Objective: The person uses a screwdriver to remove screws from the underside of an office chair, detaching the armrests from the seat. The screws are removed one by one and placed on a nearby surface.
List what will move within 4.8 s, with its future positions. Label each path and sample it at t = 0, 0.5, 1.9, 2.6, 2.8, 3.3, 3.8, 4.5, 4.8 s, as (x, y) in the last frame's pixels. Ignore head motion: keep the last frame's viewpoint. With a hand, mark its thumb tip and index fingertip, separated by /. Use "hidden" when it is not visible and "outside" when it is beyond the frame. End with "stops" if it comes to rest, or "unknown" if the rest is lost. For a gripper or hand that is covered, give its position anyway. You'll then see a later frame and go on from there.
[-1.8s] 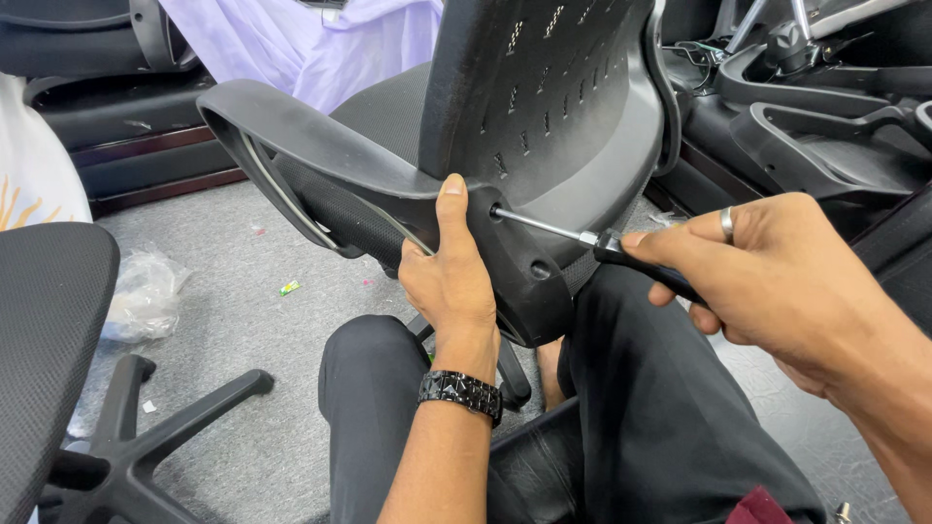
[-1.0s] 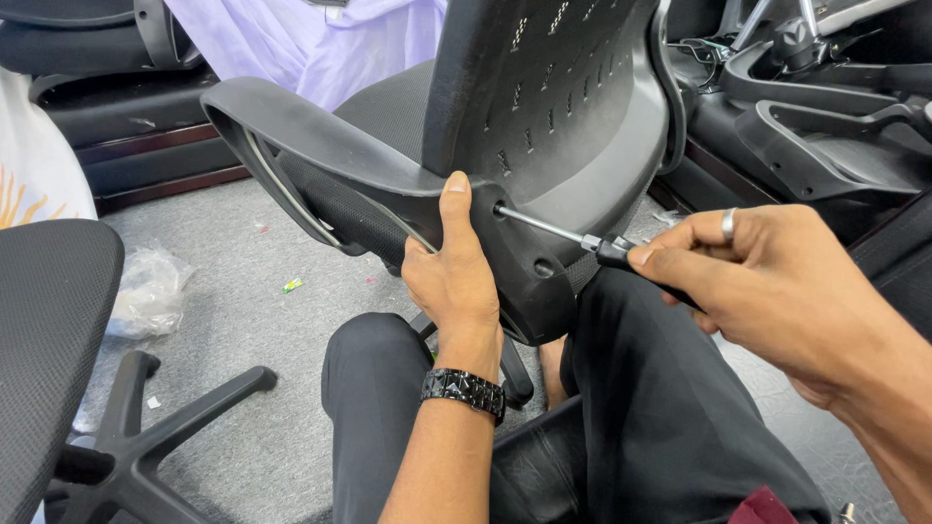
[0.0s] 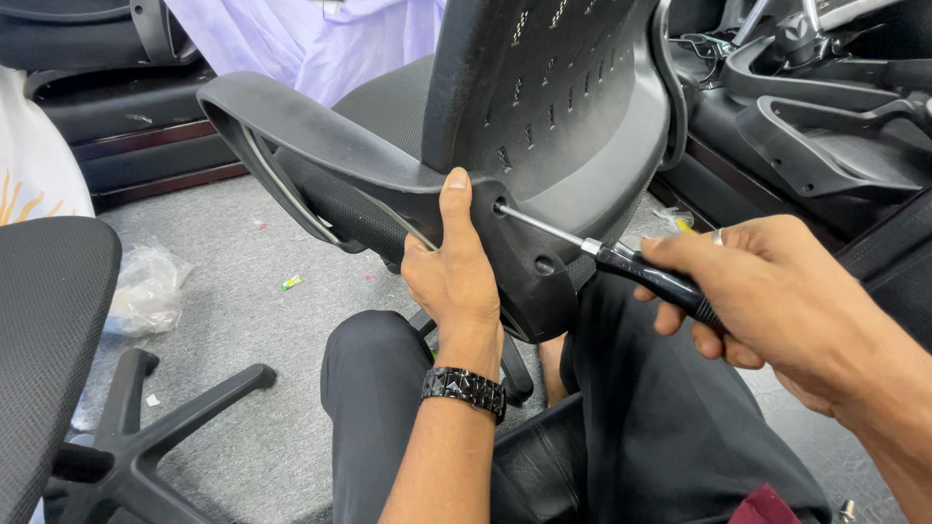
right hand: (649, 255)/(660, 296) (658, 255)/(662, 295) (638, 279)/(651, 289) (648, 267)/(653, 280) (641, 265)/(644, 300) (652, 266)/(656, 297) (651, 271)/(677, 249) (652, 261)/(674, 233) (643, 256)/(670, 246)

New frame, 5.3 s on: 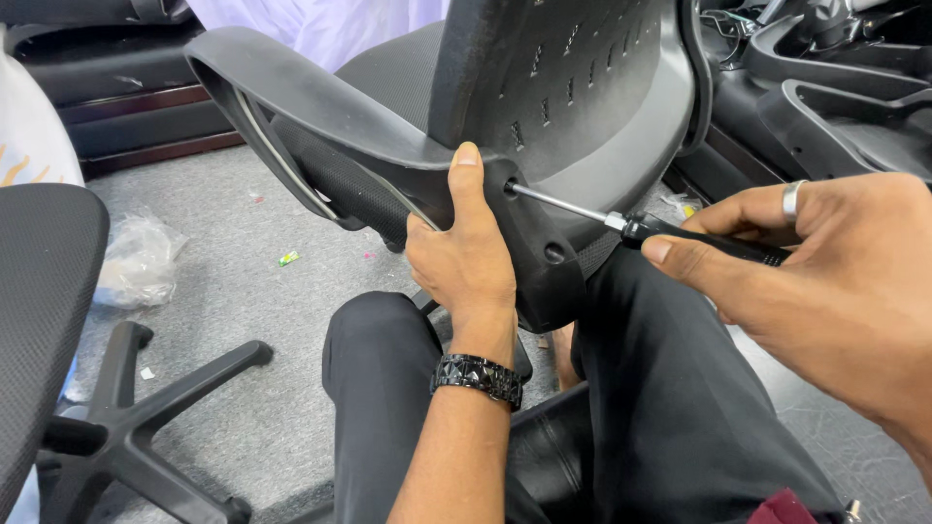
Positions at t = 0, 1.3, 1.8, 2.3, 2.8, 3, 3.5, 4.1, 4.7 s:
black-handled screwdriver: (642, 230) (639, 258) (638, 261) (635, 247) (645, 239) (636, 251) (631, 243) (630, 230) (620, 245)
left hand: (467, 151)/(460, 194) (490, 147)/(470, 204) (490, 148)/(474, 203) (489, 150)/(471, 213) (489, 152)/(463, 211) (486, 157)/(463, 211) (476, 154)/(455, 212) (560, 204)/(578, 252) (560, 192)/(568, 217)
right hand: (662, 251)/(694, 245) (670, 246)/(654, 305) (660, 277)/(664, 317) (662, 283)/(675, 247) (659, 275)/(695, 246) (663, 251)/(695, 290) (665, 243)/(685, 285) (658, 259)/(687, 247) (657, 252)/(652, 257)

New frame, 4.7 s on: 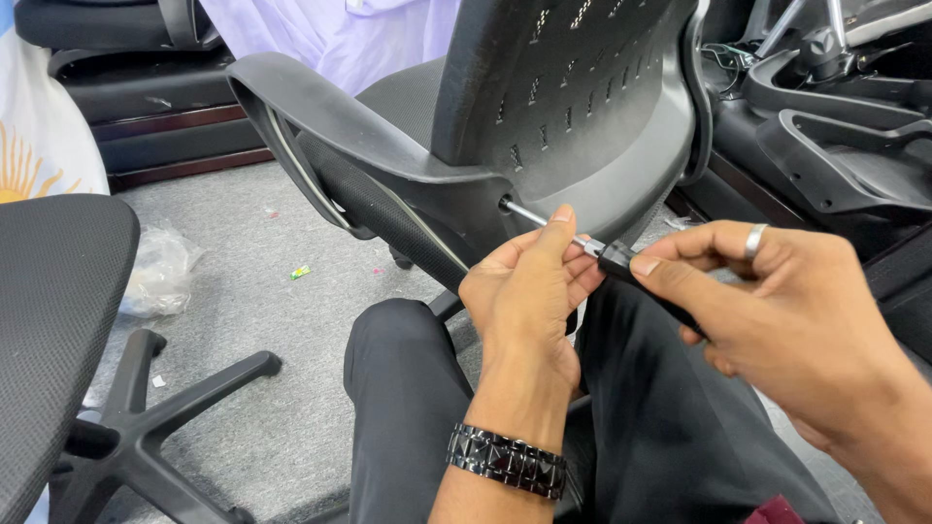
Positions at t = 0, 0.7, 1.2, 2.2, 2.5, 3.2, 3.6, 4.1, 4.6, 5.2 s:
black-handled screwdriver: (619, 261) (622, 276) (622, 272) (627, 278) (632, 283) (656, 301) (712, 236) (776, 213) (830, 205) (861, 222)
small metal screw: hidden hidden hidden (504, 200) (506, 202) (501, 203) (594, 219) (656, 266) (706, 249) (756, 246)
left hand: (563, 209)/(570, 233) (548, 209)/(559, 231) (553, 205)/(557, 235) (544, 211)/(551, 225) (539, 207)/(548, 222) (502, 203)/(533, 212) (599, 228)/(622, 241) (663, 274)/(666, 296) (661, 264)/(663, 285) (697, 259)/(697, 276)
right hand: (654, 267)/(649, 272) (672, 275)/(657, 326) (675, 266)/(655, 303) (679, 275)/(654, 297) (683, 278)/(659, 298) (705, 298)/(682, 321) (719, 249)/(706, 276) (690, 260)/(736, 272) (725, 231)/(801, 270) (750, 239)/(824, 282)

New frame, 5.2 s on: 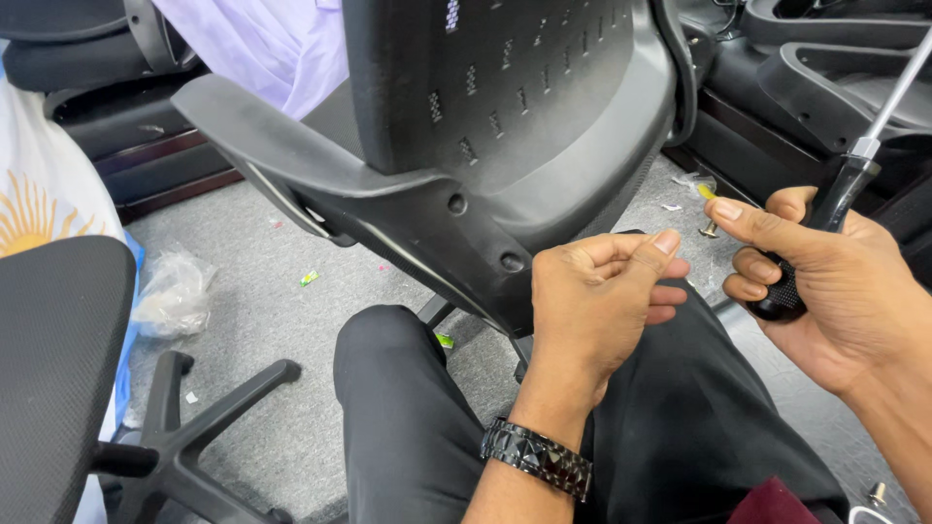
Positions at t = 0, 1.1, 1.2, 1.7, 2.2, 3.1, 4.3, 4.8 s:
black-handled screwdriver: (850, 175) outside outside outside (748, 229) (696, 229) (570, 188) (560, 241)
black office chair with armrests: (484, 131) (484, 131) (484, 131) (484, 131) (484, 131) (483, 163) (487, 149) (464, 158)
small metal screw: (709, 229) outside outside outside hidden hidden hidden hidden
left hand: (672, 235)/(676, 252) outside outside outside/(910, 397) (503, 237)/(426, 246) (375, 250)/(290, 279) (579, 216)/(561, 233) (562, 259)/(556, 285)
right hand: (732, 205)/(815, 245) outside (930, 489)/outside outside (697, 266)/(719, 280) (647, 267)/(670, 281) (675, 126)/(693, 132) (657, 147)/(644, 159)

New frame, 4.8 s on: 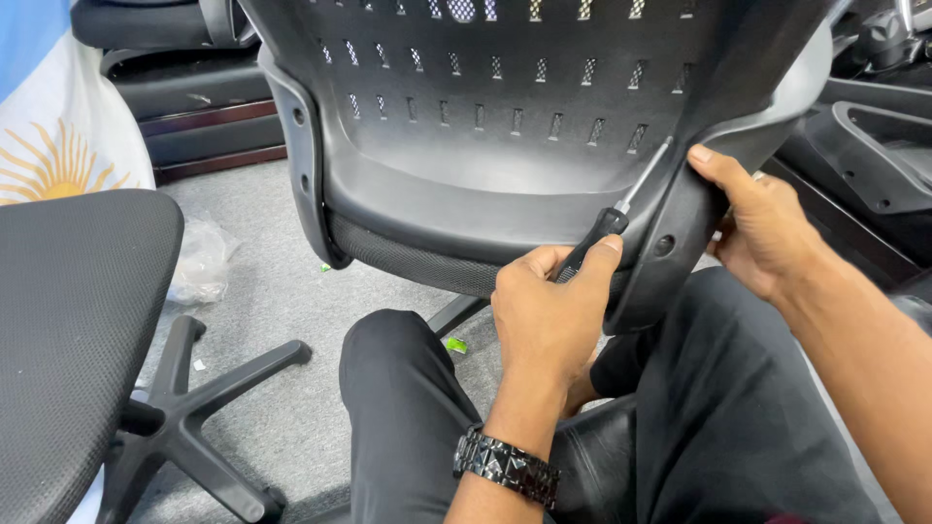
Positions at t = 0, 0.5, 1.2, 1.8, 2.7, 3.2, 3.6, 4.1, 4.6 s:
black-handled screwdriver: (609, 224) (597, 244) (581, 268) (592, 265) (590, 263) (578, 274) (609, 268) (606, 264) (621, 270)
left hand: (610, 239)/(598, 268) (593, 260)/(589, 293) (571, 292)/(561, 300) (588, 290)/(580, 299) (585, 292)/(586, 308) (572, 298)/(566, 322) (613, 280)/(610, 339) (615, 287)/(591, 313) (643, 265)/(623, 325)
right hand: (703, 154)/(685, 170) (681, 150)/(667, 153) (663, 156)/(647, 167) (686, 137)/(732, 127) (690, 168)/(717, 189) (651, 195)/(647, 191) (666, 185)/(650, 182) (662, 180)/(649, 188) (665, 178)/(643, 182)

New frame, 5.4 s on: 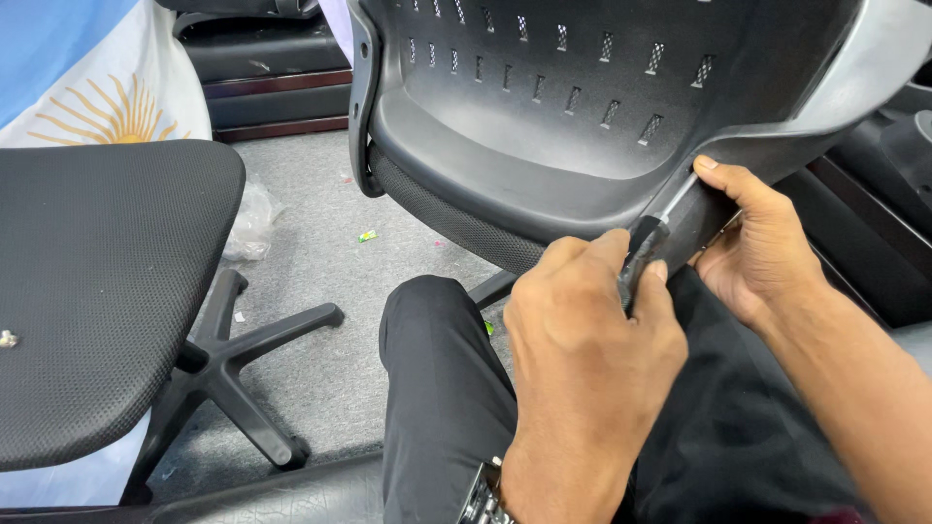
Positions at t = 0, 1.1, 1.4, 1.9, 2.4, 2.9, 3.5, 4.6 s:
black-handled screwdriver: (648, 237) (662, 239) (659, 231) (666, 233) (666, 228) (670, 235) (656, 224) (659, 248)
left hand: (658, 266)/(628, 244) (639, 228)/(654, 261) (664, 249)/(629, 242) (659, 230)/(657, 269) (665, 240)/(665, 251) (693, 247)/(668, 240) (656, 236)/(623, 254) (661, 255)/(644, 300)
right hand: (708, 159)/(693, 165) (710, 150)/(686, 158) (710, 149)/(686, 153) (709, 149)/(685, 157) (704, 147)/(684, 150) (711, 150)/(687, 156) (704, 145)/(680, 143) (703, 150)/(684, 151)

